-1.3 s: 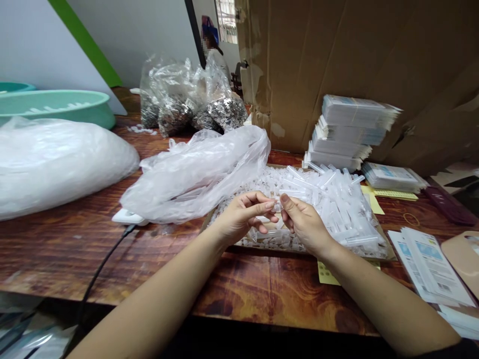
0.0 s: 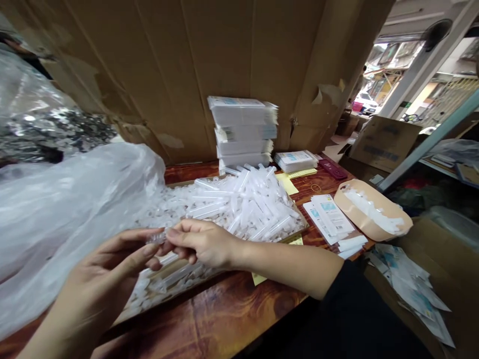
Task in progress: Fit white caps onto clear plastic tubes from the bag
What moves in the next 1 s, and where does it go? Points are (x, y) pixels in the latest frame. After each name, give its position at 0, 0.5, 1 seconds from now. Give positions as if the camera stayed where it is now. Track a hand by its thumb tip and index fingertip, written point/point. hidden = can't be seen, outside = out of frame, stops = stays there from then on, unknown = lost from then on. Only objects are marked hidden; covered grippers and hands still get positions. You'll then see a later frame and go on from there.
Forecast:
left hand: (171, 246)/(159, 235) (170, 252)/(153, 244) (149, 251)/(155, 247)
right hand: (149, 234)/(168, 250) (145, 242)/(169, 250) (155, 242)/(172, 252)

